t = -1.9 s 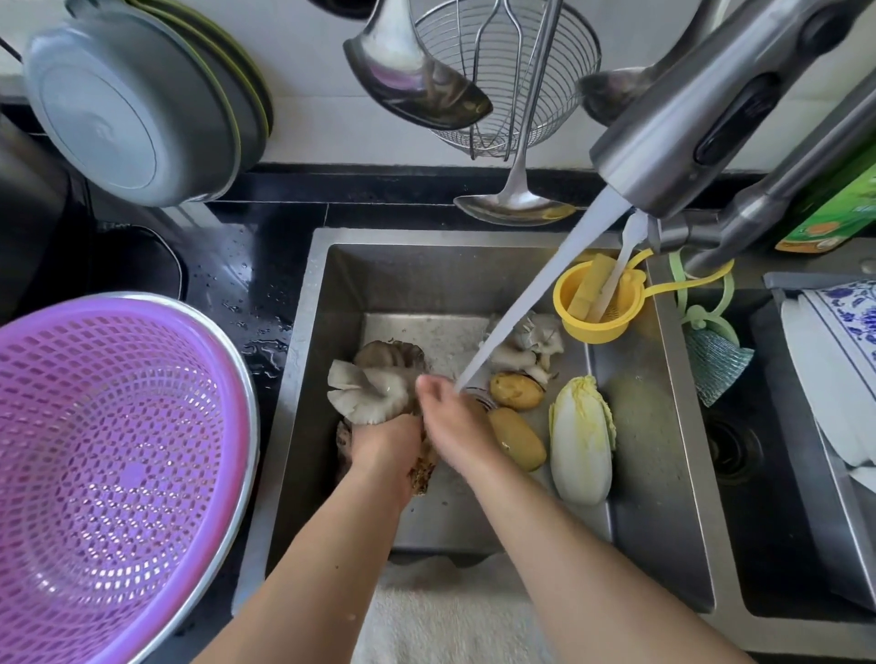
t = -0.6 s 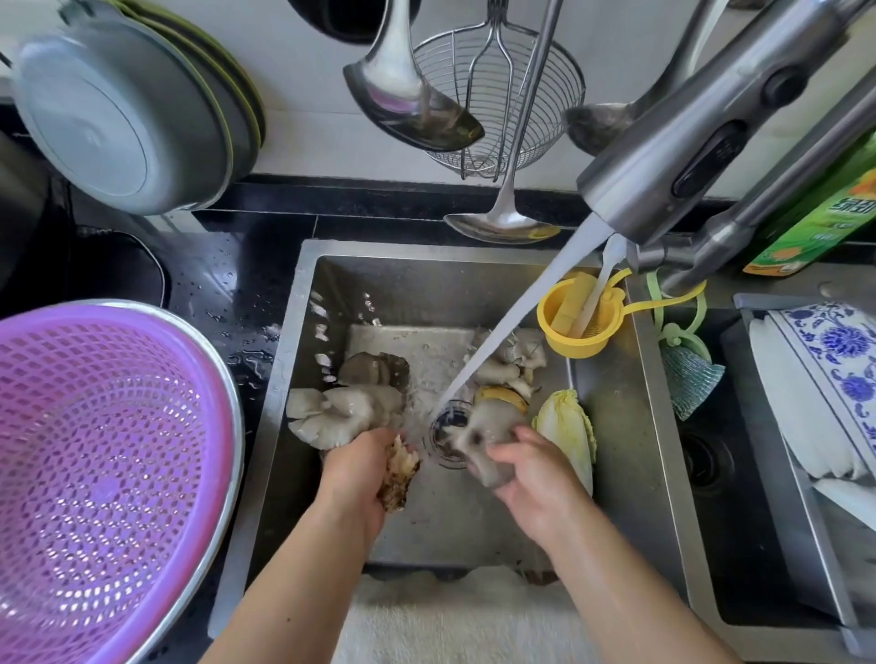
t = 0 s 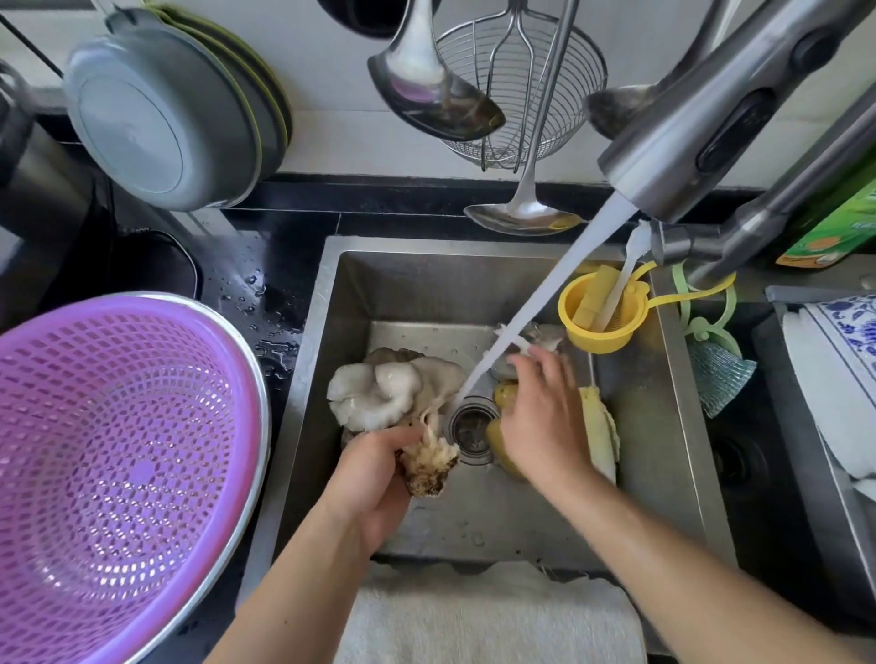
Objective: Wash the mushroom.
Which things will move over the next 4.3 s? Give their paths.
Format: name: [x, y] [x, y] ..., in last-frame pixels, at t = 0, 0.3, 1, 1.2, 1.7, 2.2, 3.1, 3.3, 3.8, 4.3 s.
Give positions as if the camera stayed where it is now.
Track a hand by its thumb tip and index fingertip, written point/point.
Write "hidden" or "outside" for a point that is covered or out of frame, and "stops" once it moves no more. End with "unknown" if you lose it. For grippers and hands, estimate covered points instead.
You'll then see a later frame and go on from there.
pale oyster mushroom cluster: [397, 404] [416, 415] [413, 424] [409, 429] [401, 428] [410, 426] [426, 431] [434, 420] [429, 422] [412, 421]
left hand: [423, 435]/[439, 417] [445, 432]/[467, 424] [451, 453]/[463, 438] [460, 454]/[471, 438] [448, 440]/[465, 427] [452, 460]/[470, 450] [462, 493]/[489, 475] [451, 473]/[466, 472] [453, 464]/[460, 461] [448, 457]/[464, 451]
right hand: [518, 404]/[511, 366] [447, 426]/[430, 428] [453, 438]/[454, 434] [454, 430]/[453, 424] [452, 421]/[442, 425] [451, 433]/[455, 421] [457, 463]/[456, 447] [465, 464]/[463, 447] [484, 461]/[479, 449] [464, 441]/[471, 429]

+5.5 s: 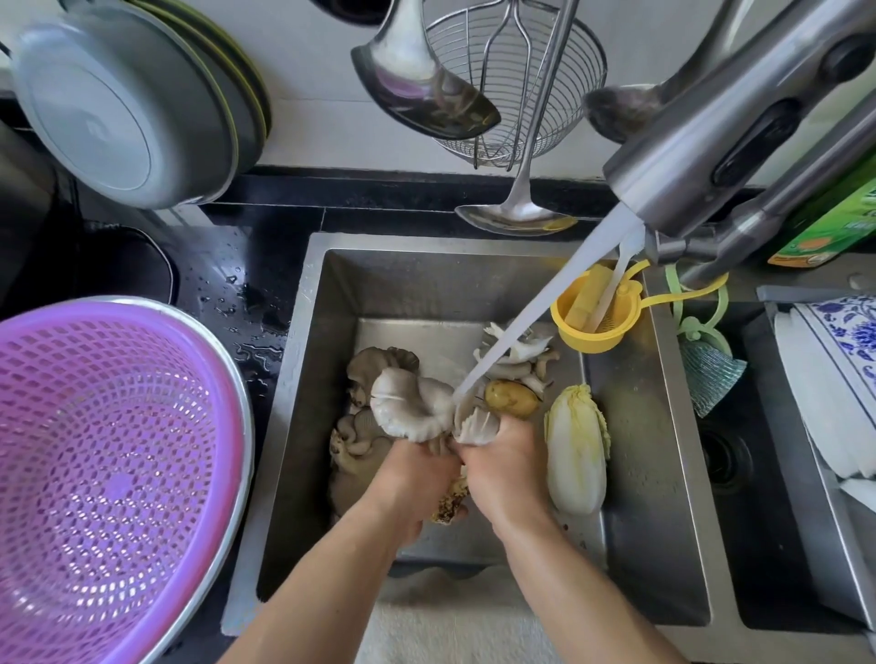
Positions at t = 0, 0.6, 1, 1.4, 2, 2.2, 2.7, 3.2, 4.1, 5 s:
pale oyster mushroom cluster: [418, 413] [360, 425] [333, 431] [336, 438] [337, 441] [336, 455] [334, 460] [334, 461] [336, 459] [350, 453]
oyster mushroom with white stem: [475, 422] [493, 397] [435, 403] [425, 418] [429, 414] [440, 426] [430, 421] [433, 409] [436, 398] [487, 361]
left hand: [458, 467]/[474, 454] [400, 461]/[413, 449] [379, 458]/[393, 448] [380, 463]/[396, 451] [385, 467]/[401, 455] [385, 479]/[398, 462] [383, 487]/[393, 470] [384, 481]/[396, 465] [384, 481]/[396, 470] [401, 470]/[396, 460]
right hand: [453, 422]/[460, 432] [470, 436]/[460, 424] [429, 426]/[421, 416] [427, 395]/[417, 423] [436, 430]/[421, 407] [451, 439]/[428, 419] [443, 423]/[441, 414] [451, 420]/[450, 402] [440, 419]/[432, 414] [497, 372]/[489, 373]

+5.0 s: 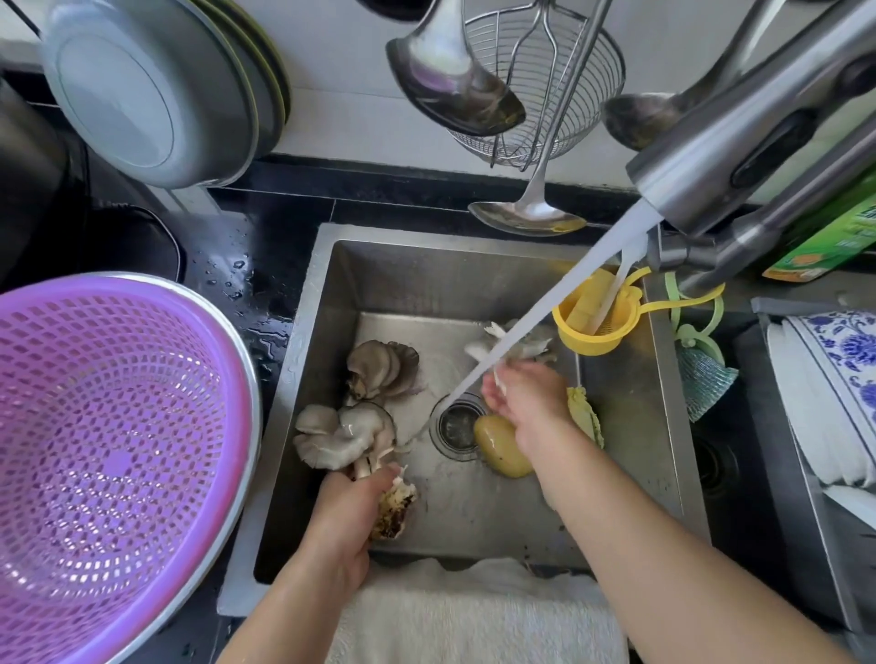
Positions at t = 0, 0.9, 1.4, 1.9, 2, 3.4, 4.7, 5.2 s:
pale oyster mushroom cluster: [350, 442] [378, 437] [373, 426] [370, 428] [370, 428] [349, 437] [372, 433] [388, 438]
small slender oyster mushroom: hidden hidden [446, 449] [455, 454] [456, 457] [485, 399] hidden hidden
left hand: [400, 461]/[395, 451] [398, 455]/[419, 448] [406, 465]/[415, 444] [418, 472]/[423, 457] [419, 476]/[422, 461] [401, 465]/[406, 444] [404, 461]/[413, 447] [390, 453]/[415, 450]
right hand: [498, 370]/[490, 370] [413, 462]/[406, 457] [441, 452]/[436, 450] [436, 461]/[439, 459] [451, 465]/[448, 457] [480, 368]/[472, 376] [498, 354]/[509, 322] [484, 360]/[479, 355]

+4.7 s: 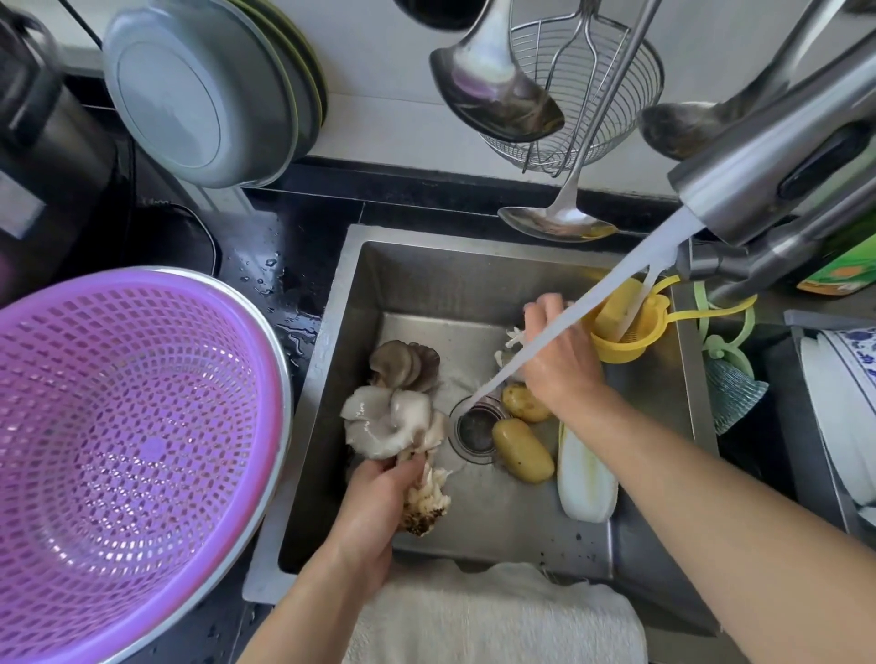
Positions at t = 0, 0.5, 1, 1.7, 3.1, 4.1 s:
pale oyster mushroom cluster: [394, 431] [411, 437] [428, 422] [396, 411] [450, 420] [569, 424]
brown mushroom root stub: hidden hidden hidden hidden [406, 463] [459, 476]
left hand: [425, 460]/[434, 447] [413, 451]/[437, 449] [442, 454]/[454, 443] [397, 450]/[418, 437] [426, 466]/[435, 453] [455, 469]/[451, 462]
right hand: [521, 358]/[532, 327] [507, 364]/[502, 359] [435, 439]/[431, 442] [463, 422]/[449, 424] [421, 429]/[422, 425] [534, 432]/[528, 431]

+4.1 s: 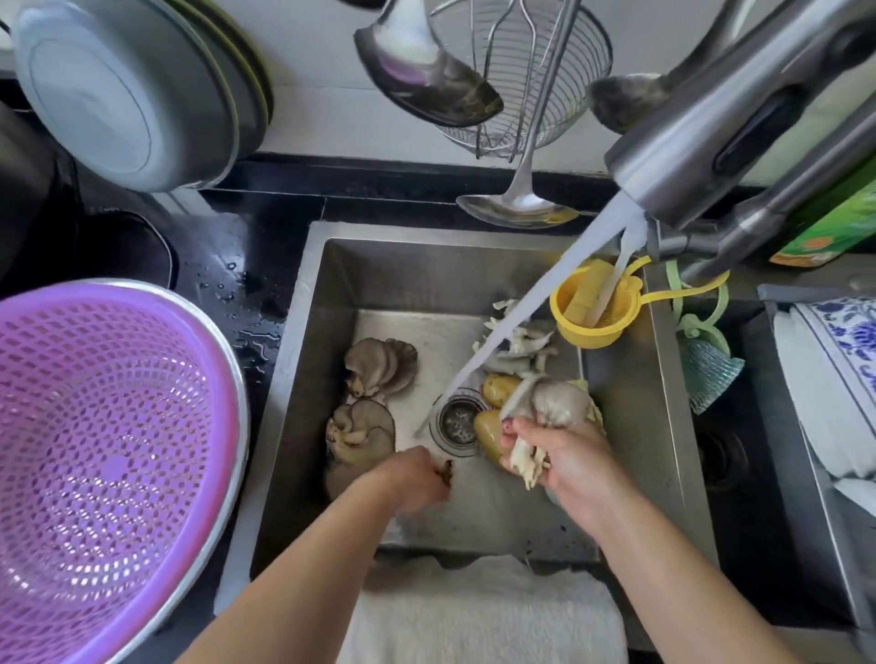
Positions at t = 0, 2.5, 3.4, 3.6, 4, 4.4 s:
pale oyster mushroom cluster: [545, 415] [441, 391] [408, 368] [412, 363] [428, 354] [437, 347]
brown mushroom root stub: [441, 472] [433, 505] stops
left hand: [436, 466]/[433, 458] [418, 394]/[420, 351] [397, 354]/[428, 372] [400, 343]/[428, 377] [413, 343]/[445, 384] [429, 339]/[461, 374]
right hand: [511, 424]/[504, 424] [421, 393]/[410, 397] [456, 401]/[435, 383] [443, 378]/[434, 397] [444, 391]/[436, 402] [448, 391]/[441, 388]

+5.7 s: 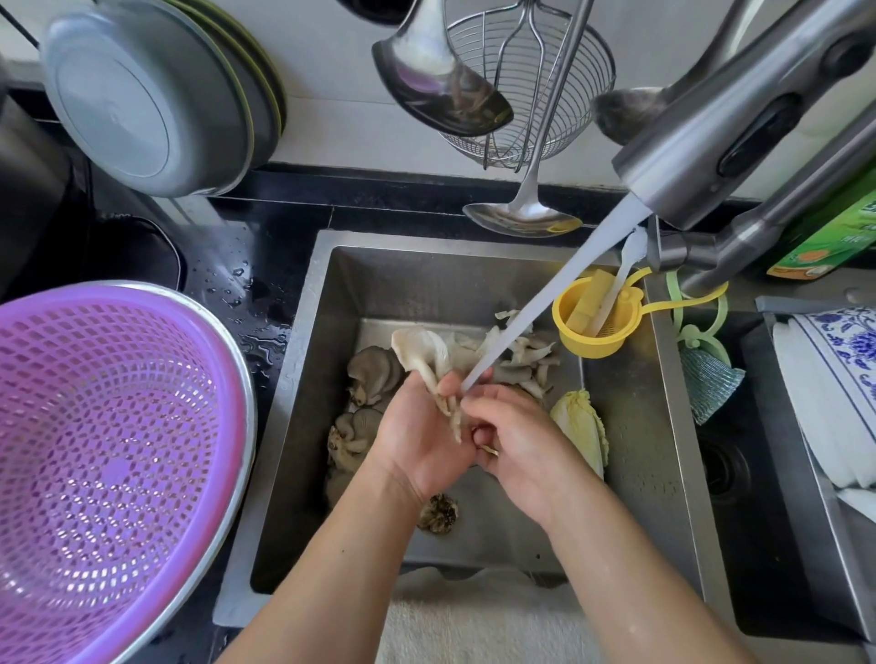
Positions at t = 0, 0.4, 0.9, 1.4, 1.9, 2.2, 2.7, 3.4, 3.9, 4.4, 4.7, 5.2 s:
pale oyster mushroom cluster: [435, 361] [434, 350] [433, 343] [452, 350] [429, 363] [423, 372] [434, 375] [437, 367] [427, 373] [455, 382] [470, 382] [442, 355]
left hand: [451, 371]/[473, 391] [441, 362]/[459, 387] [449, 355]/[458, 383] [465, 365]/[519, 376] [427, 325]/[464, 367] [430, 359]/[508, 385] [454, 386]/[481, 396] [450, 391]/[477, 400] [450, 389]/[474, 395] [468, 425]/[469, 430] [470, 436]/[462, 439] [380, 412]/[353, 383]
right hand: [460, 409]/[453, 396] [453, 397]/[448, 392] [476, 391]/[474, 395] [475, 367]/[485, 359] [456, 418]/[460, 404] [443, 424]/[445, 405] [451, 409]/[452, 412] [453, 390]/[465, 413] [444, 385]/[453, 400] [448, 400]/[433, 415] [447, 401]/[438, 407] [460, 355]/[467, 313]

